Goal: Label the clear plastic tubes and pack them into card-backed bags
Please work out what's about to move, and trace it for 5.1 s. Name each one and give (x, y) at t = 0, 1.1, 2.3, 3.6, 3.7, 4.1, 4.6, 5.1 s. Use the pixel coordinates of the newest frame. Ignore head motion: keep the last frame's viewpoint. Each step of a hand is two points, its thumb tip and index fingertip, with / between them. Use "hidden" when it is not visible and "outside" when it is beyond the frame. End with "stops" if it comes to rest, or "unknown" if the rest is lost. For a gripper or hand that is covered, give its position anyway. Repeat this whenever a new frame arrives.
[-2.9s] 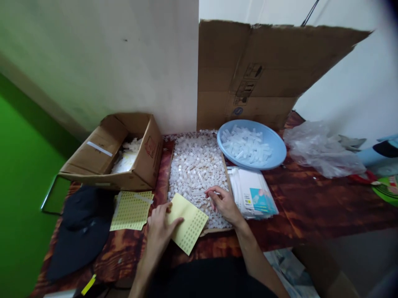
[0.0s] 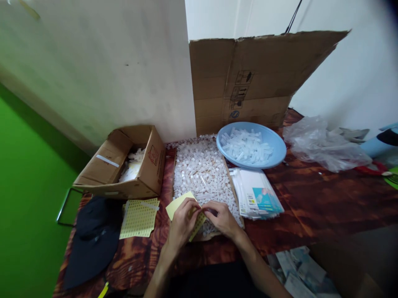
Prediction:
half-used yellow sticker sheet: (186, 212) (187, 219) stops
clear plastic tube: (211, 211) (209, 206) (209, 208) (211, 212) (211, 212) (219, 216) (225, 211) (219, 212)
left hand: (199, 209)/(201, 210) (204, 207)/(204, 210) (207, 211)/(206, 210) (206, 212)/(204, 210) (205, 212)/(204, 210) (202, 221)/(203, 211) (195, 207)/(196, 210) (197, 222)/(195, 221)
right hand: (205, 212)/(198, 211) (208, 208)/(204, 210) (207, 211)/(202, 212) (206, 213)/(200, 211) (205, 213)/(200, 212) (206, 217)/(205, 218) (212, 209)/(210, 209) (211, 212)/(211, 213)

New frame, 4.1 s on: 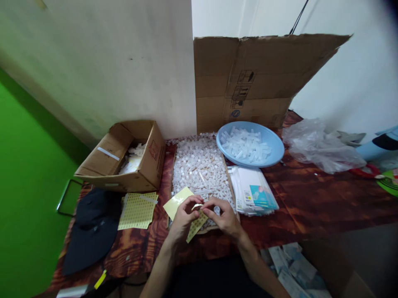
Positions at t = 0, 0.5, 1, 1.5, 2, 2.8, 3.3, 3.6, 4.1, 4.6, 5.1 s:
clear plastic tube: (216, 209) (222, 205) (216, 207) (210, 207) (214, 201) (206, 205) (223, 206) (262, 208) (264, 177) (280, 179) (265, 176)
white and teal card-backed bag: (256, 190) (256, 190) (256, 190) (256, 190) (256, 190) (256, 190) (256, 190) (258, 186) (219, 188) (242, 187) (230, 190)
thin white backing strip: hidden hidden hidden hidden hidden hidden hidden hidden (221, 155) (233, 162) (247, 171)
left hand: (199, 213)/(200, 205) (193, 201)/(194, 204) (194, 215)/(192, 214) (195, 212)/(195, 214) (196, 209)/(196, 212) (201, 203)/(201, 207) (206, 183)/(206, 186) (248, 186)/(238, 190) (215, 183)/(214, 189) (232, 182)/(235, 180) (218, 187)/(216, 190)
right hand: (203, 210)/(202, 211) (209, 203)/(207, 203) (208, 207)/(208, 208) (205, 210)/(204, 208) (209, 203)/(207, 198) (208, 206)/(200, 204) (220, 205)/(222, 215) (258, 203)/(256, 214) (264, 179)/(266, 176) (289, 180)/(292, 181) (268, 178)/(272, 179)

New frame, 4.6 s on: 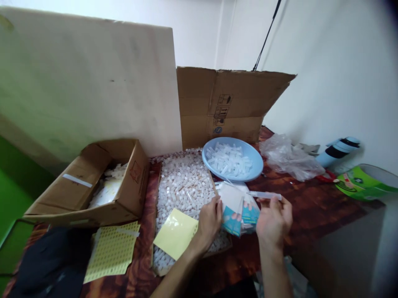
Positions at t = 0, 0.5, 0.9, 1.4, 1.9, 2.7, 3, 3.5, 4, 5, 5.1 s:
clear plastic tube: (266, 195) (252, 193) (201, 218) (188, 204) (192, 212) hidden hidden hidden hidden hidden hidden
white and teal card-backed bag: (232, 208) (220, 213) (178, 241) (151, 245) (166, 238) (187, 252) (192, 266) (195, 262) (199, 252) (178, 220) (179, 214)
thin white backing strip: (221, 182) (235, 190) (196, 205) (169, 207) (185, 204) (192, 210) (177, 204) (147, 193) (114, 181) (119, 184) (119, 184)
left hand: (222, 203)/(225, 199) (208, 211)/(207, 213) (167, 229)/(169, 228) (140, 242)/(144, 235) (156, 230)/(158, 227) (182, 237)/(187, 228) (189, 225)/(193, 218) (186, 223)/(190, 223) (88, 185)/(82, 190) (172, 216)/(173, 209) (171, 217)/(169, 211)
right hand: (274, 197)/(276, 197) (255, 195)/(258, 195) (196, 223)/(186, 227) (188, 200)/(187, 200) (185, 217)/(184, 212) (189, 215)/(186, 216) (191, 224)/(185, 229) (190, 226)/(184, 232) (196, 219)/(189, 220) (189, 215)/(189, 212) (190, 218)/(192, 218)

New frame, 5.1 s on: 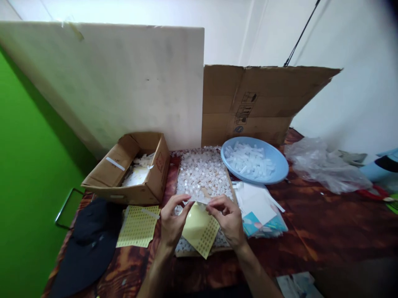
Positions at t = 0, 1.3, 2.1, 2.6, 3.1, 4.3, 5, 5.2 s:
white and teal card-backed bag: (199, 201) (211, 238) (214, 237) (204, 229) (207, 224) hidden hidden hidden
clear plastic tube: hidden hidden hidden hidden hidden hidden (256, 164) (264, 157)
left hand: (191, 203)/(189, 198) (201, 263)/(200, 271) (203, 260)/(200, 267) (213, 253)/(207, 241) (212, 243)/(209, 238) (242, 205)/(237, 201) (217, 201)/(218, 201) (218, 200)/(218, 201)
right hand: (209, 206)/(210, 207) (225, 257)/(228, 267) (223, 251)/(217, 256) (215, 248)/(219, 262) (215, 238)/(216, 245) (320, 191)/(310, 188) (256, 164)/(253, 163) (264, 159)/(262, 156)

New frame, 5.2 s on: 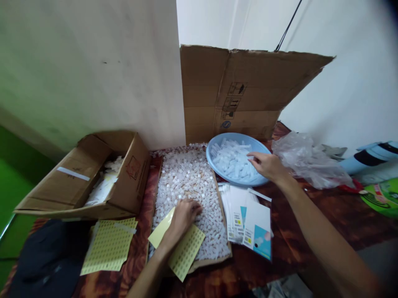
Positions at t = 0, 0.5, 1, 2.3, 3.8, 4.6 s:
clear plastic tube: (251, 158) (196, 219) (185, 216) (199, 212) (209, 230) (310, 231)
white and teal card-backed bag: hidden hidden hidden hidden (244, 225) (233, 220)
left hand: (202, 209)/(203, 211) (187, 215)/(187, 212) (171, 222)/(168, 217) (174, 205)/(177, 200) (175, 208)/(187, 212) (228, 214)/(221, 212)
right hand: (251, 162)/(248, 158) (192, 222)/(189, 215) (194, 208)/(196, 210) (194, 212)/(194, 211) (205, 232)/(203, 228) (310, 232)/(326, 224)

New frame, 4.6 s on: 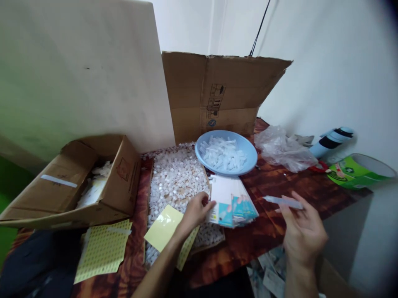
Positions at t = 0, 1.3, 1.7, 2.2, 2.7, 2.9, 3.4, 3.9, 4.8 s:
half-used yellow sticker sheet: (170, 236) (170, 236) (179, 235) (173, 226) (172, 215) (174, 213) (175, 212) (174, 212) (170, 215)
clear plastic tube: (283, 202) (188, 211) (189, 202) (207, 235) (197, 242) (199, 242) (202, 240) (202, 239) (198, 209)
white and teal card-backed bag: (221, 203) (152, 209) stops
left hand: (217, 201)/(212, 200) (154, 206)/(154, 198) (193, 225)/(192, 217) (180, 219)/(188, 207) (179, 219)/(182, 218) (180, 218)/(183, 218) (181, 218)/(184, 218) (181, 219)/(184, 220) (179, 212)/(180, 217)
right hand: (282, 202)/(294, 194) (194, 211)/(185, 206) (197, 204)/(193, 201) (200, 206)/(194, 216) (184, 218)/(182, 224) (186, 218)/(185, 225) (187, 218)/(185, 226) (188, 219)/(186, 227) (200, 202)/(204, 201)

